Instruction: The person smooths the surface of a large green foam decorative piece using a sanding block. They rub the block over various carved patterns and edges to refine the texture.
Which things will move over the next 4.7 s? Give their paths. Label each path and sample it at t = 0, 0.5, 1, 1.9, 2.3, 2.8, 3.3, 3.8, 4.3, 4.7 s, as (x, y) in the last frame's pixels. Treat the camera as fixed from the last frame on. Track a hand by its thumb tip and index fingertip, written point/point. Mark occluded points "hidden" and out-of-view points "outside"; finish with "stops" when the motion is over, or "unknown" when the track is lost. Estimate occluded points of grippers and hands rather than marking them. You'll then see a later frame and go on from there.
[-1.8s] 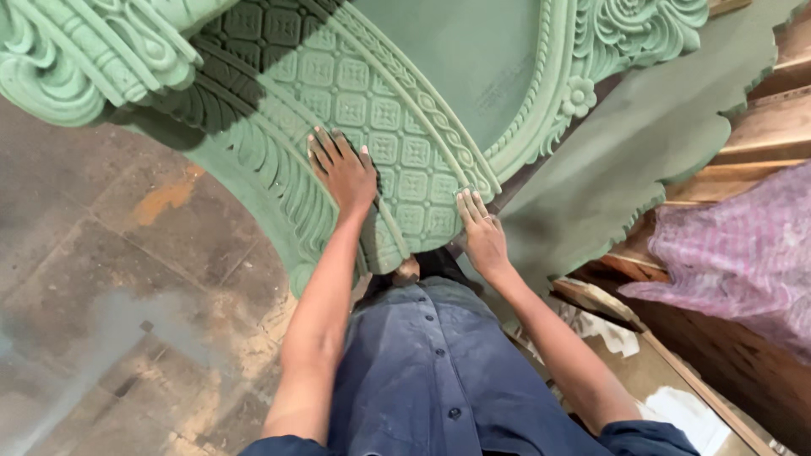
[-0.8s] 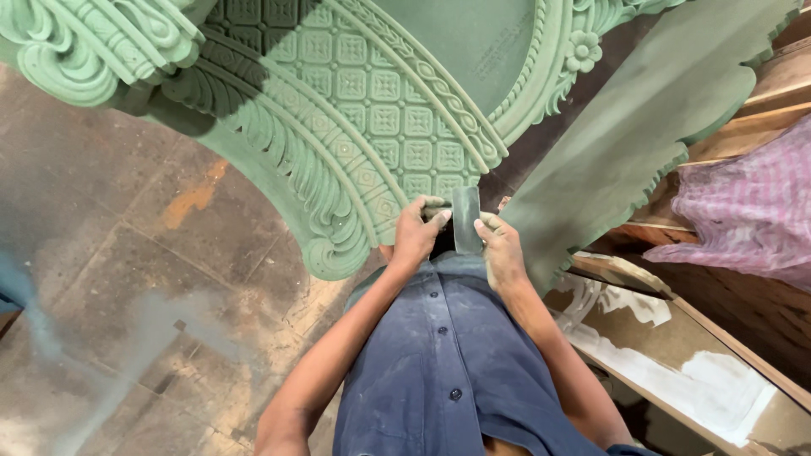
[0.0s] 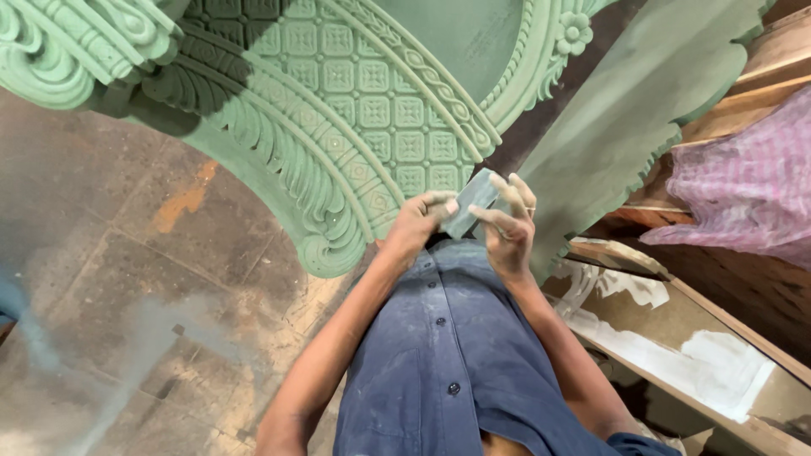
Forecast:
grey sanding block: (470, 204) (463, 199) (470, 194) (465, 186) (466, 177) (466, 175) (470, 189) (466, 139) (462, 139) (466, 181)
small dark sandpaper piece: hidden hidden hidden (425, 177) (438, 151) (437, 144) (437, 143) (433, 140) (431, 147) (435, 147)
left hand: (451, 202)/(460, 197) (452, 207)/(460, 205) (472, 215)/(461, 192) (434, 173)/(429, 166) (437, 152)/(440, 140) (437, 158)/(442, 141) stops
right hand: (479, 218)/(472, 209) (485, 192)/(479, 179) (484, 196)/(485, 191) (462, 179)/(466, 172) (463, 175)/(464, 164) (465, 172)/(464, 165) (464, 192)/(469, 187) (458, 142)/(458, 140) (457, 142)/(459, 140) (461, 181)/(465, 175)

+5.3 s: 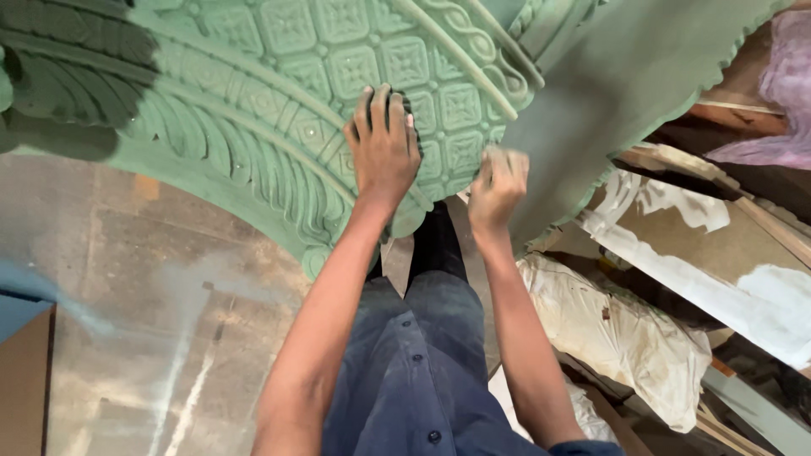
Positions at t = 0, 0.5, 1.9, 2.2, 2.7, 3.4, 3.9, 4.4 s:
grey sanding block: (490, 156) (464, 201) (442, 147) (442, 144) (453, 155) (444, 135) (442, 145) (435, 111)
right hand: (487, 144)/(487, 139) (451, 208)/(453, 201) (434, 155)/(438, 152) (437, 155)/(439, 152) (437, 154)/(439, 151) (438, 157)/(440, 156) (427, 138)/(442, 131) (423, 117)/(429, 115)

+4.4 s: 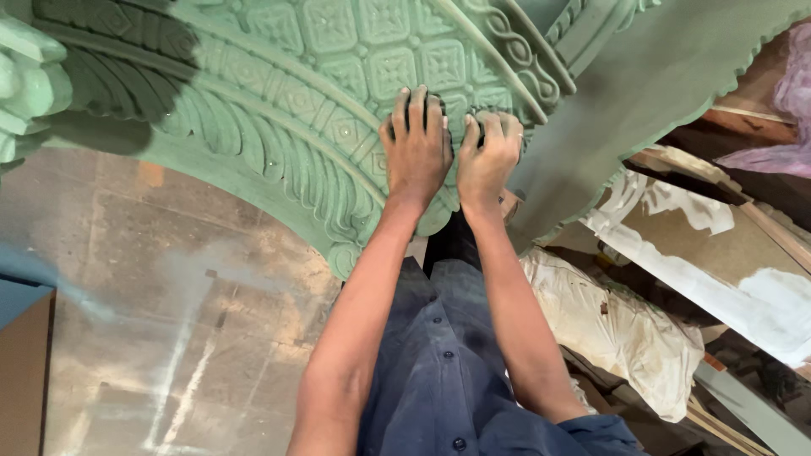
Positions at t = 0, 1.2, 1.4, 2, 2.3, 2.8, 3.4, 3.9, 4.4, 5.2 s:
grey sanding block: (480, 125) (480, 96) (482, 129) (477, 52) (474, 33) (471, 127) (434, 156) (417, 135) (421, 133) (432, 125)
small dark sandpaper piece: (438, 106) (439, 102) (439, 102) (435, 93) (434, 94) (358, 69) (348, 71) (340, 76) (339, 74) (344, 62)
left hand: (442, 123)/(433, 97) (443, 124)/(435, 102) (444, 119)/(436, 94) (442, 118)/(433, 91) (440, 115)/(431, 89) (362, 87)/(353, 61) (350, 87)/(340, 59) (343, 89)/(331, 60) (344, 87)/(330, 57) (348, 76)/(330, 43)
right hand: (468, 131)/(474, 130) (473, 124)/(473, 123) (476, 122)/(478, 120) (465, 55)/(464, 52) (464, 59)/(466, 59) (455, 137)/(455, 129) (419, 171)/(420, 172) (405, 144)/(407, 144) (406, 132)/(407, 129) (412, 120)/(413, 109)

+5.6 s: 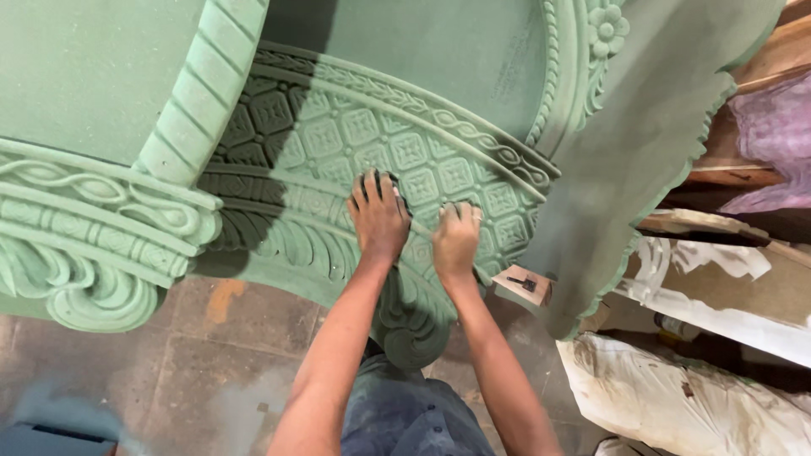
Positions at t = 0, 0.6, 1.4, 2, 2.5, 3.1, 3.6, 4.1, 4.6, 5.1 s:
grey sanding block: (455, 208) (453, 189) (445, 191) (445, 186) (434, 152) (429, 145) (429, 139) (424, 144) (386, 153) (392, 141)
small dark sandpaper piece: (392, 184) (392, 183) (388, 187) (387, 184) (386, 185) (383, 184) (381, 177) (380, 181) (375, 169) (351, 159)
left hand: (397, 194)/(385, 174) (396, 195)/(384, 175) (393, 194)/(382, 175) (393, 196)/(381, 177) (392, 198)/(381, 176) (391, 197)/(379, 172) (391, 196)/(379, 176) (389, 197)/(378, 176) (389, 198)/(376, 174) (356, 180)/(357, 161)
right hand: (446, 218)/(447, 214) (436, 195)/(439, 184) (434, 195)/(433, 183) (435, 194)/(432, 182) (423, 159)/(424, 153) (421, 150)/(420, 142) (421, 164)/(420, 148) (417, 145)/(430, 139) (385, 154)/(385, 148) (388, 155)/(384, 152)

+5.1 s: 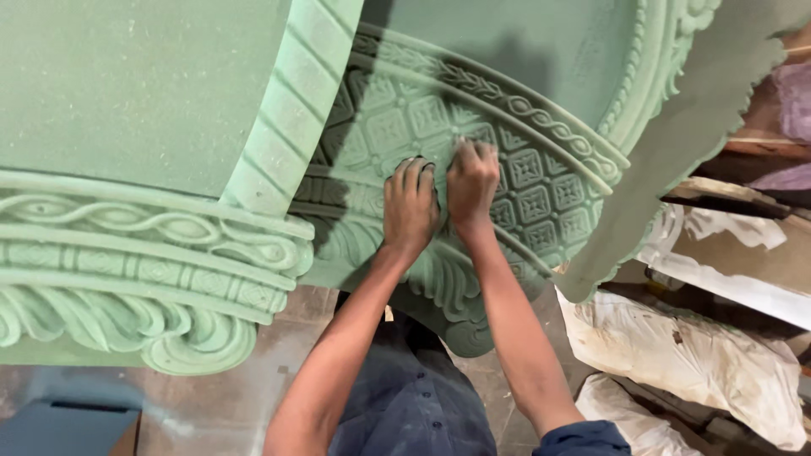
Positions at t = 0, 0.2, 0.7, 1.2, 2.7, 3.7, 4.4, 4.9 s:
grey sanding block: (471, 146) (472, 154) (470, 167) (475, 192) (483, 215) (451, 114) (449, 145) (431, 117)
small dark sandpaper piece: (423, 166) (427, 171) (425, 175) (422, 175) (422, 184) (419, 176) (411, 173) (381, 151)
left hand: (429, 188)/(431, 168) (431, 191)/(432, 169) (431, 199)/(429, 176) (427, 200)/(425, 180) (425, 201)/(423, 181) (427, 203)/(427, 180) (419, 192)/(416, 167) (390, 164)/(373, 142)
right hand: (466, 161)/(463, 158) (463, 159)/(460, 151) (460, 176)/(458, 167) (462, 218)/(465, 193) (476, 217)/(483, 210) (447, 138)/(447, 136) (438, 147)/(448, 143) (421, 130)/(418, 127)

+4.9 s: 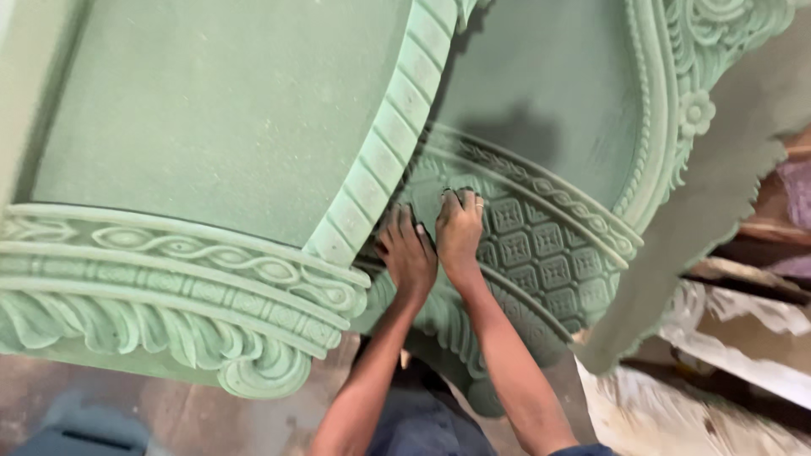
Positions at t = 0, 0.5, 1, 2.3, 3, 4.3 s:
grey sanding block: (457, 195) (456, 186) (460, 195) (451, 209) (466, 243) (423, 223)
small dark sandpaper piece: (413, 218) (414, 221) (419, 221) (410, 222) (413, 225) (379, 244)
left hand: (420, 230)/(407, 210) (424, 227)/(409, 207) (425, 226)/(411, 206) (415, 226)/(404, 207) (416, 226)/(401, 208) (371, 243)/(360, 232)
right hand: (448, 205)/(447, 202) (453, 208)/(451, 199) (451, 195)/(450, 194) (451, 234)/(449, 226) (452, 241)/(451, 233) (413, 236)/(411, 231)

